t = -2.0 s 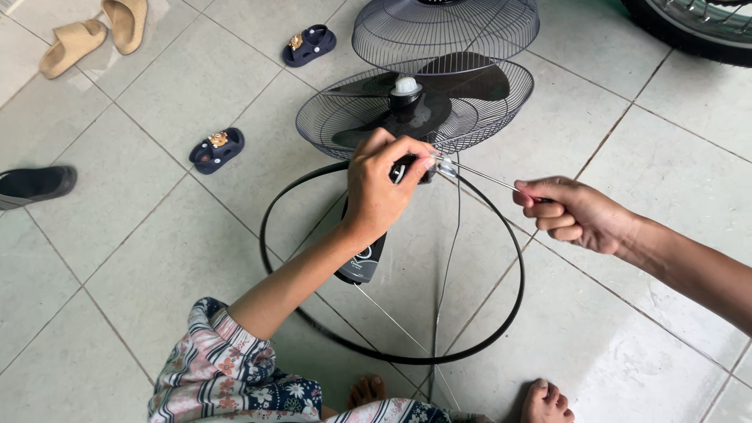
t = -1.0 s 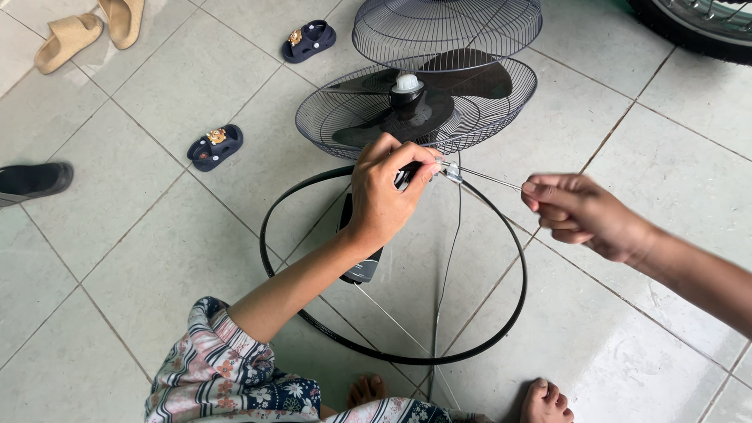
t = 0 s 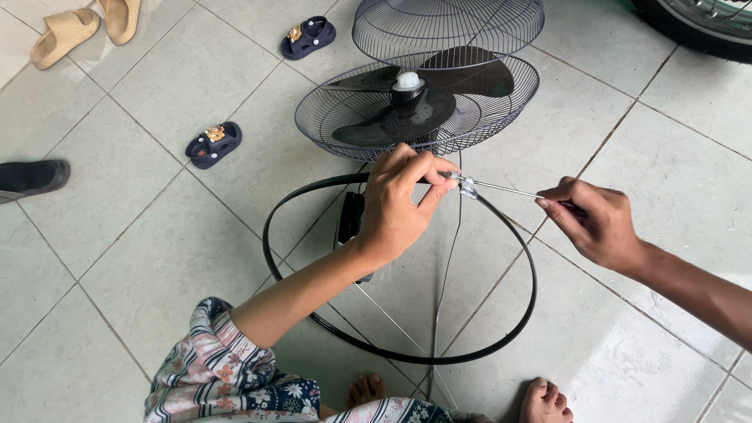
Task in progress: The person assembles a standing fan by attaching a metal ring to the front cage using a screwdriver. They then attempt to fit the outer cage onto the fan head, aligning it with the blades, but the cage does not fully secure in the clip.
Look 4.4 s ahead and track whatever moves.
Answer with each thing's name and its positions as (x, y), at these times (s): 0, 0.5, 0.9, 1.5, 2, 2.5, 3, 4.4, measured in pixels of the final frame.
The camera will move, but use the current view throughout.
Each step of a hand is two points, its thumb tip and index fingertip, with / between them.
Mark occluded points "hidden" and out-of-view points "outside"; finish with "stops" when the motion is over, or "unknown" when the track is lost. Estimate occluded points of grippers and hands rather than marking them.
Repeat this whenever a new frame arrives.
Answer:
red-handled screwdriver: (536, 196) (530, 194) (530, 202) (535, 199) (534, 179) (501, 181) (502, 181) (492, 208)
left hand: (454, 182)/(443, 183) (458, 169)/(441, 174) (463, 182)/(453, 161) (456, 188)/(456, 168) (464, 194)/(462, 178) (462, 209)/(469, 191) (472, 216)/(473, 197) (470, 218)/(472, 198)
right hand: (542, 205)/(548, 200) (537, 194)/(535, 209) (533, 201)/(536, 214) (538, 201)/(542, 217) (539, 182)/(531, 202) (483, 214)/(482, 210) (488, 217)/(488, 208) (487, 229)/(489, 243)

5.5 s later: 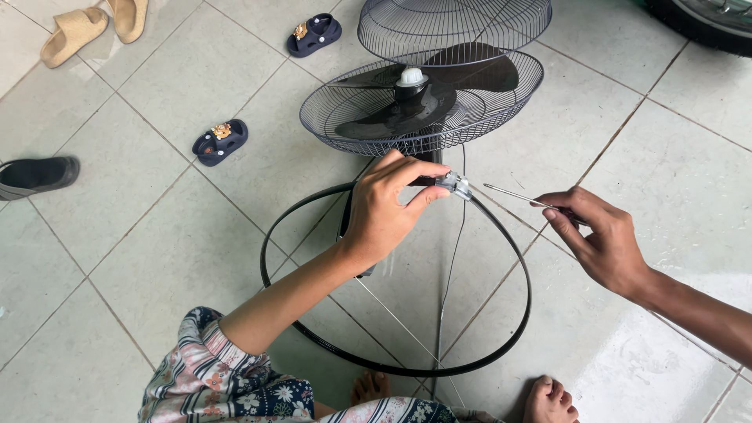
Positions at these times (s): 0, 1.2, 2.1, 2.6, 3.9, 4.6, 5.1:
red-handled screwdriver: (544, 204) (527, 219) (532, 211) (538, 208) (548, 223) (557, 221) (553, 230)
left hand: (448, 192)/(444, 171) (455, 199)/(448, 187) (454, 195)/(446, 183) (456, 196)/(454, 175) (482, 225)/(479, 203) (475, 215)/(470, 195) (478, 215)/(477, 190)
right hand: (545, 218)/(538, 203) (538, 219)/(526, 241) (542, 211)/(550, 236) (540, 215)/(542, 220) (544, 219)/(535, 243) (566, 234)/(568, 231) (558, 240)/(560, 250)

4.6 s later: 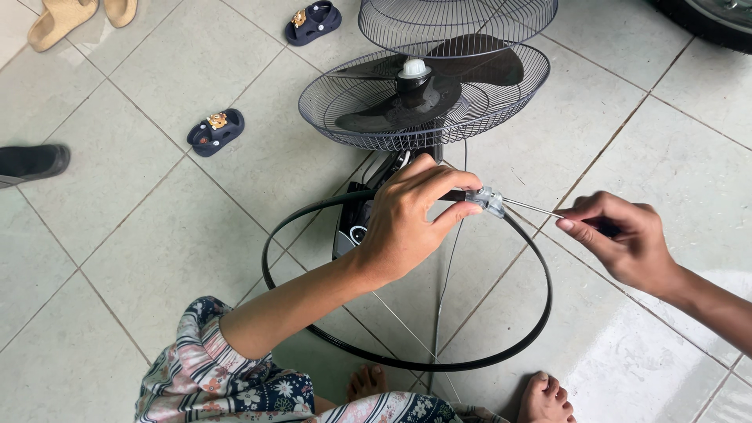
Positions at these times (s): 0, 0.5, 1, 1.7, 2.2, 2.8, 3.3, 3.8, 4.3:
black fan rim ring: (408, 280) (388, 281) (408, 272) (375, 263) (383, 269) (394, 221) (476, 75) (603, 101) (657, 128)
red-handled screwdriver: (559, 216) (554, 227) (544, 194) (527, 186) (518, 188) (643, 126) (727, 120) outside outside
left hand: (479, 209)/(474, 188) (482, 209)/(482, 183) (484, 207)/(486, 184) (479, 226)/(474, 216) (414, 187)/(439, 166) (324, 98)/(261, 21) (277, 82)/(235, 79) (432, 112)/(424, 91) (399, 123)/(386, 98)
right hand: (568, 229)/(570, 226) (560, 235)/(561, 246) (520, 221)/(541, 223) (503, 211)/(516, 212) (493, 220)/(508, 211) (579, 153)/(607, 154) (658, 133)/(686, 144) (732, 192)/(749, 214) (739, 221)/outside

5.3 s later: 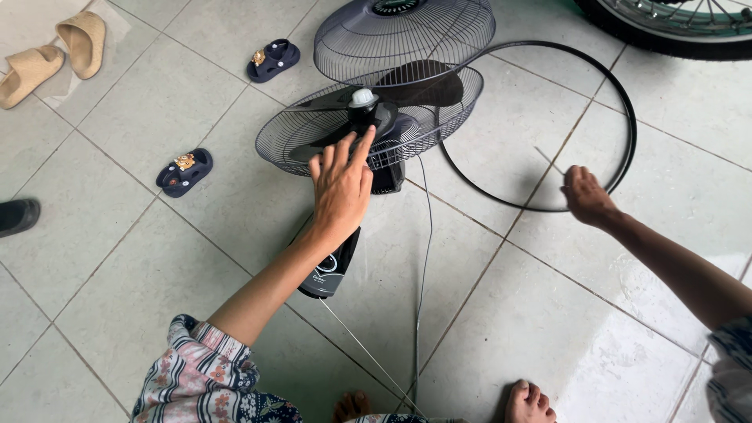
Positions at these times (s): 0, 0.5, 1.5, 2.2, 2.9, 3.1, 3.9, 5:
red-handled screwdriver: (560, 172) (525, 181) (533, 177) stops
front wire fan cage with logo: (403, 32) (403, 32) outside outside (361, 97) (365, 105) (374, 114) (393, 114)
black fan body with blades and rear cage: (367, 127) (363, 124) (346, 105) (370, 127) (389, 151) (389, 151) (394, 144) (401, 148)
left hand: (366, 167)/(369, 127) (370, 173)/(354, 119) (358, 172)/(337, 113) (436, 203)/(429, 144) (388, 229)/(387, 220) (307, 213)/(298, 216) (286, 129)/(290, 148) (299, 115)/(277, 135)
right hand: (557, 184)/(564, 181) (515, 159)/(525, 152) outside (425, 15)/(431, 4) (490, 124)/(492, 113) (488, 129)/(490, 118) (489, 172)/(477, 173) (497, 95)/(509, 109)

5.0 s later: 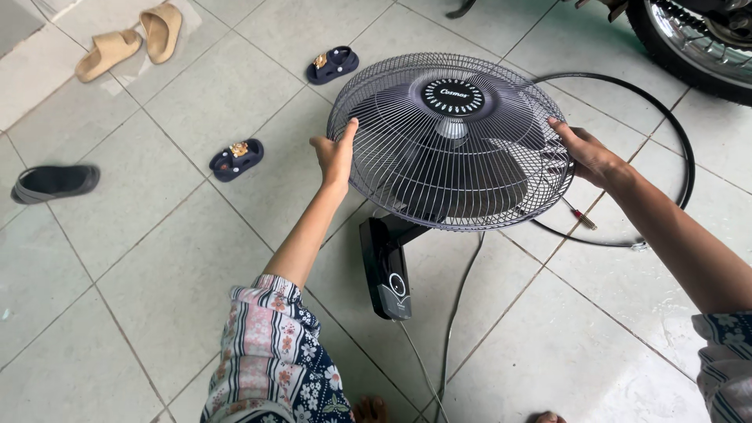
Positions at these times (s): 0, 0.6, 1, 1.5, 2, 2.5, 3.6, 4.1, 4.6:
front wire fan cage with logo: (456, 129) (443, 128) (444, 127) (455, 128) (458, 130) (456, 125) (443, 124) (438, 118) (449, 127)
black fan body with blades and rear cage: (448, 162) (444, 160) (445, 159) (445, 159) (445, 159) (444, 155) (435, 153) (435, 156) (437, 159)
left hand: (354, 118)/(328, 135) (345, 128)/(320, 142) (345, 128)/(330, 143) (353, 135)/(332, 147) (356, 141)/(319, 149) (355, 124)/(338, 123) (334, 113)/(306, 129) (330, 114)/(305, 131) (342, 118)/(324, 127)
right hand: (554, 122)/(561, 137) (565, 116)/(564, 124) (552, 92)/(551, 113) (553, 107)/(562, 140) (558, 111)/(568, 144) (560, 118)/(567, 141) (554, 119)/(563, 129) (549, 92)/(570, 108) (558, 109)/(562, 132)

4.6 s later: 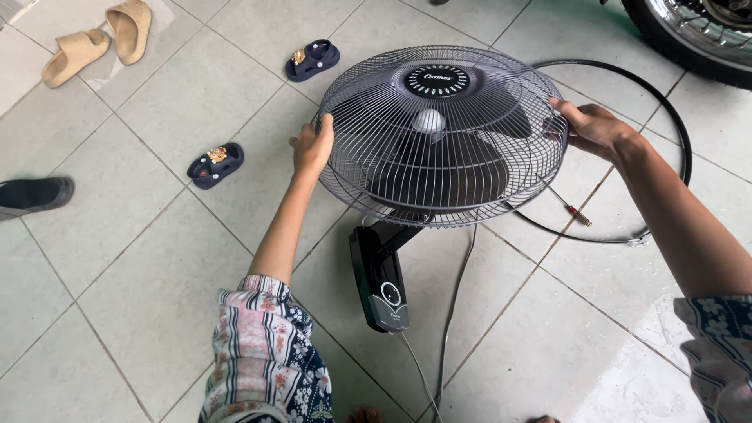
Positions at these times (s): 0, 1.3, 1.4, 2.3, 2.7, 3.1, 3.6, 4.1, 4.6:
front wire fan cage with logo: (439, 121) (453, 139) (454, 139) (455, 146) (455, 150) (456, 161) (450, 186) (455, 192) (458, 195)
black fan body with blades and rear cage: (429, 155) (439, 173) (440, 172) (442, 174) (444, 177) (444, 185) (439, 204) (444, 208) (447, 211)
left hand: (328, 115)/(310, 125) (336, 115)/(307, 129) (337, 115)/(308, 128) (341, 117)/(311, 129) (344, 120)/(311, 130) (345, 131)/(314, 143) (338, 162)/(314, 171) (350, 172)/(319, 174) (360, 177)/(317, 161)
right hand: (553, 100)/(557, 122) (572, 161)/(577, 168) (575, 162)/(578, 171) (574, 177)/(577, 182) (575, 186)/(574, 195) (575, 201)/(573, 210) (564, 243)/(565, 226) (569, 250)/(567, 236) (569, 253)/(572, 230)

